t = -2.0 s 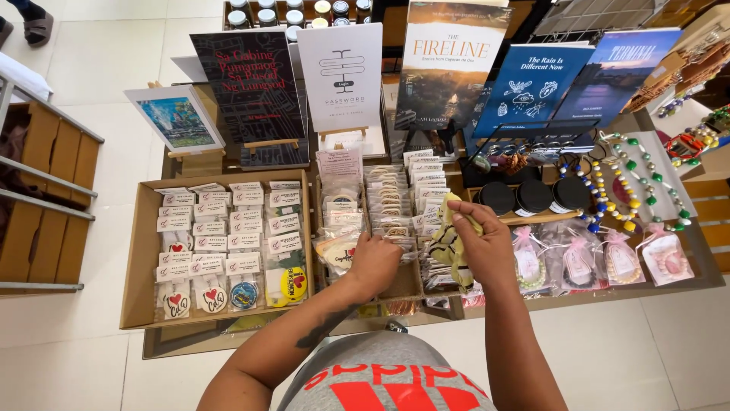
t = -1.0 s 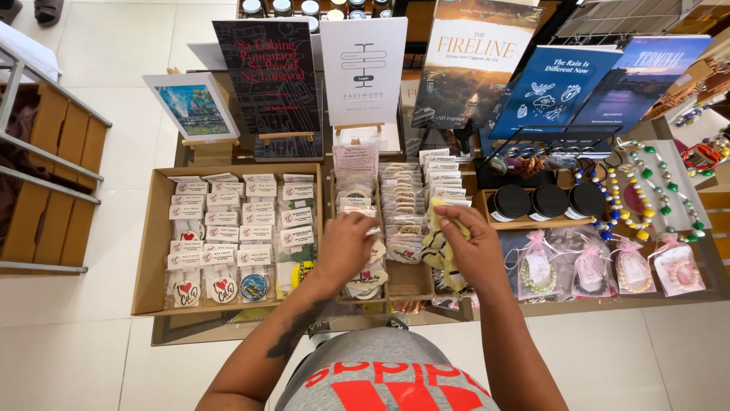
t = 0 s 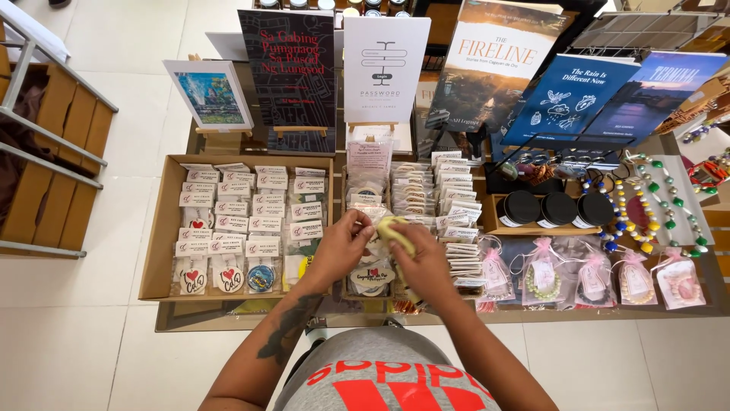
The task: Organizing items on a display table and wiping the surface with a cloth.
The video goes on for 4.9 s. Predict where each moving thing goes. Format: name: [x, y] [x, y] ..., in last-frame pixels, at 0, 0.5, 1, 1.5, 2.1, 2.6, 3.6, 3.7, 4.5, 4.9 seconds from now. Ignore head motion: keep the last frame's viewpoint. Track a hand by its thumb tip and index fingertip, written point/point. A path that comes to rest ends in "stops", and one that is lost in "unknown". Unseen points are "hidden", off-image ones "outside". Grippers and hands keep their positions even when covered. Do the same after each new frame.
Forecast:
yellow cloth with dark stripes: [398, 245] [447, 238] [471, 235] [469, 237] [456, 234] [431, 240] [391, 239] [395, 233] [473, 231] [468, 232]
bagged white oval souvenir: [376, 237] [398, 236] [423, 249] [425, 251] [422, 252] [411, 257] hidden hidden hidden hidden
bagged white oval souvenir: hidden hidden [362, 245] [362, 245] [362, 245] [374, 249] [374, 236] [376, 237] [423, 261] [422, 265]
left hand: [372, 227]/[368, 228] [386, 235]/[390, 222] [407, 264]/[418, 259] [408, 263]/[415, 259] [401, 257]/[417, 242] [365, 251]/[362, 236] [373, 230]/[372, 226] [374, 232]/[375, 228] [403, 271]/[415, 267] [403, 268]/[411, 262]
right hand: [392, 242]/[389, 229] [444, 222]/[444, 212] [477, 216]/[477, 204] [472, 216]/[472, 205] [458, 214]/[459, 204] [431, 220]/[432, 210] [387, 245]/[384, 230] [390, 240]/[389, 225] [481, 212]/[484, 201] [474, 213]/[476, 203]

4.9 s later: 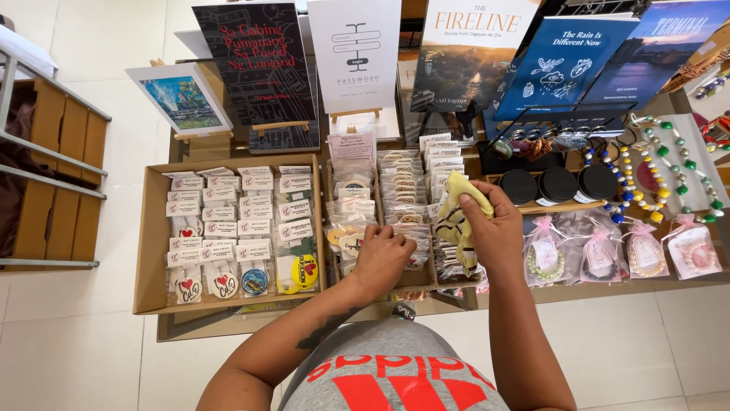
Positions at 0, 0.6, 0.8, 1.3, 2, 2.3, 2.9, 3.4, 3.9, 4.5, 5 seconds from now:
yellow cloth with dark stripes: [459, 217] [433, 229] [401, 241] [402, 240] [407, 239] [413, 238] [407, 247] [408, 248] [416, 245] [459, 228] [454, 227]
bagged white oval souvenir: [352, 244] [352, 244] [352, 244] [358, 246] [356, 242] [365, 225] [364, 231] [372, 237] [383, 231] [415, 258] [417, 255]
left hand: [398, 257]/[406, 251] [362, 233]/[361, 221] [355, 243]/[352, 232] [354, 245]/[349, 222] [335, 212]/[331, 213] [351, 206]/[350, 206] [346, 203]/[340, 186] [372, 243]/[371, 220] [380, 231]/[380, 214] [402, 261]/[414, 251] [401, 264]/[409, 253]
right hand: [463, 197]/[465, 186] [429, 211]/[429, 201] [399, 232]/[398, 220] [399, 232]/[399, 220] [406, 229]/[404, 211] [409, 228]/[401, 213] [391, 240]/[395, 234] [395, 239]/[394, 233] [404, 234]/[406, 222] [454, 212]/[455, 201] [448, 213]/[447, 203]

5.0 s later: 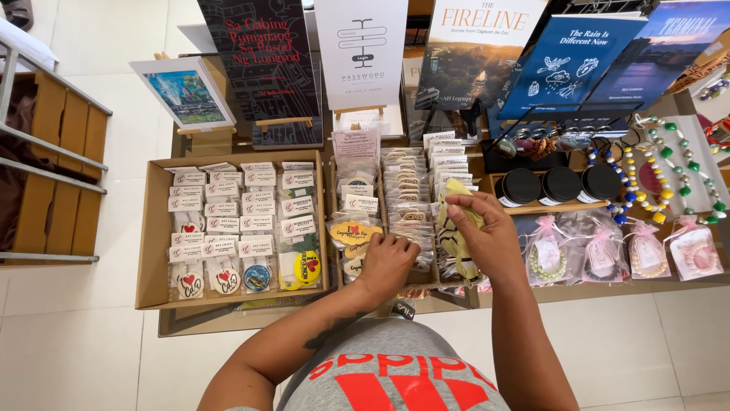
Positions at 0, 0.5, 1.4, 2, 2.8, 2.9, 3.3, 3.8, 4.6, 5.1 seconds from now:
yellow cloth with dark stripes: [456, 226] [454, 226] [446, 230] [445, 232] [435, 225] [449, 221] [457, 224] [456, 228] [451, 225] [448, 226]
bagged white oval souvenir: [355, 253] [355, 253] [355, 253] [365, 259] [376, 244] [384, 247] [414, 252] [419, 253] [411, 258] [411, 258]
left hand: [402, 263]/[410, 252] [404, 254]/[408, 247] [398, 288]/[401, 285] [358, 249]/[355, 242] [373, 229]/[373, 223] [382, 232]/[382, 225] [409, 260]/[418, 253] [411, 262]/[414, 256] [365, 214]/[362, 201] [345, 222]/[344, 208]
right hand: [449, 211]/[449, 201] [449, 210]/[448, 200] [439, 216]/[438, 205] [439, 218]/[437, 209] [429, 216]/[426, 200] [448, 207]/[449, 192] [457, 208]/[461, 194] [456, 210]/[459, 197] [449, 209]/[451, 195] [445, 210]/[446, 196]

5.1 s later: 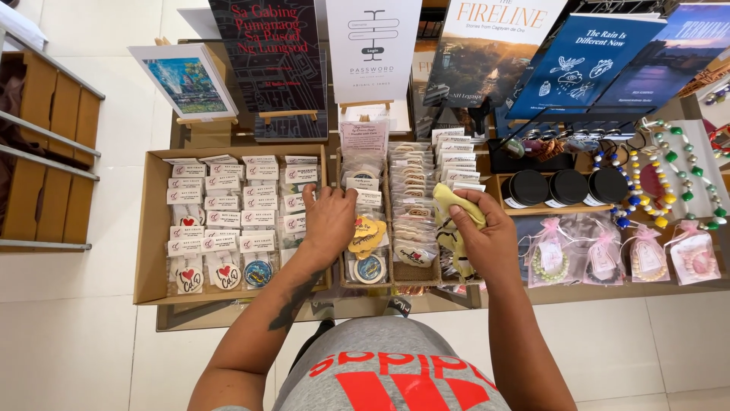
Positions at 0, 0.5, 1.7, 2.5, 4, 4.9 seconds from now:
yellow cloth with dark stripes: [454, 225] [452, 225] [465, 221] [455, 221] [405, 220] [463, 227]
bagged yellow oval souvenir: [364, 227] [360, 205] [414, 259] [408, 268] [408, 268] [416, 271]
bagged yellow oval souvenir: [367, 241] [367, 241] [367, 241] [371, 234] [372, 227] [439, 219]
left hand: [348, 216]/[347, 202] [355, 198]/[350, 196] [416, 279]/[422, 267] [368, 251]/[358, 224] [375, 216]/[371, 207] [400, 262]/[409, 256]
right hand: [452, 209]/[454, 194] [449, 208]/[451, 193] [465, 203]/[468, 190] [454, 203]/[456, 191] [405, 233]/[389, 218] [454, 218]/[460, 212]

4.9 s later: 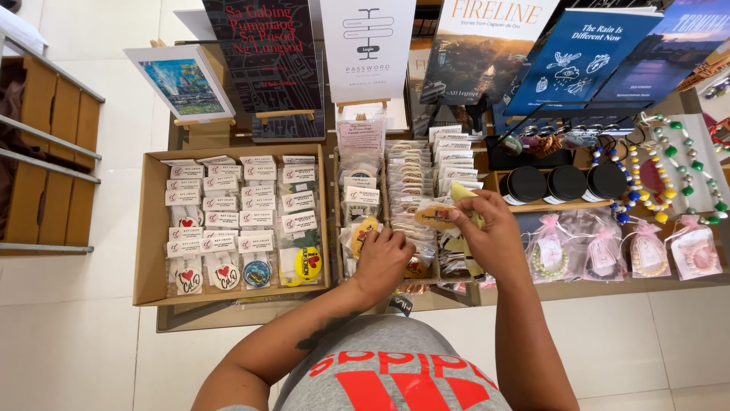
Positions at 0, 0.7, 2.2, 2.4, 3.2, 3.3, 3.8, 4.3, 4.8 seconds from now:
bagged yellow oval souvenir: [437, 215] [432, 218] [416, 260] stops
left hand: [399, 259]/[408, 252] [402, 263]/[410, 249] [404, 271]/[409, 257] [406, 276]/[413, 265] stops
right hand: [452, 214]/[459, 208] [446, 216]/[453, 209] [446, 219]/[447, 205] [445, 220]/[447, 205] [443, 220]/[443, 206] [443, 220]/[443, 206] [441, 220]/[441, 207] [442, 220]/[441, 207] [441, 224]/[438, 214]

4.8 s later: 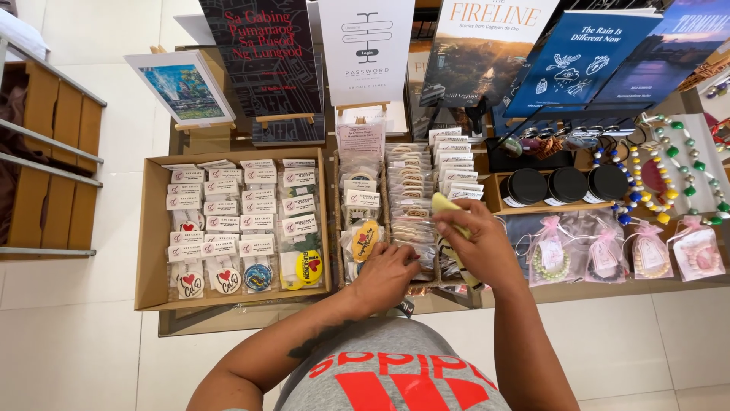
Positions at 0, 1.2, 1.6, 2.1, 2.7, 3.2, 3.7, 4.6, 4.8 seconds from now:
yellow cloth with dark stripes: [451, 231] [423, 229] [445, 225] [458, 222] [473, 220] [439, 224] [437, 221] [449, 235] [476, 219]
bagged yellow oval souvenir: [364, 240] [364, 240] [364, 240] [364, 240] [367, 240] [367, 234] [368, 219] [364, 212] [391, 229]
left hand: [406, 281]/[414, 270] [404, 272]/[409, 265] [406, 268]/[409, 258] [402, 258]/[410, 244] [365, 226]/[368, 212] [360, 229]/[354, 213] [362, 213]/[362, 208] [353, 201]/[356, 188] [390, 237]/[391, 205]
right hand: [440, 226]/[437, 216] [421, 258]/[416, 243] [430, 239]/[429, 220] [450, 221]/[447, 205] [475, 207]/[473, 188] [435, 212]/[440, 179] [433, 210]/[433, 183] [446, 221]/[440, 203] [484, 202]/[483, 184]

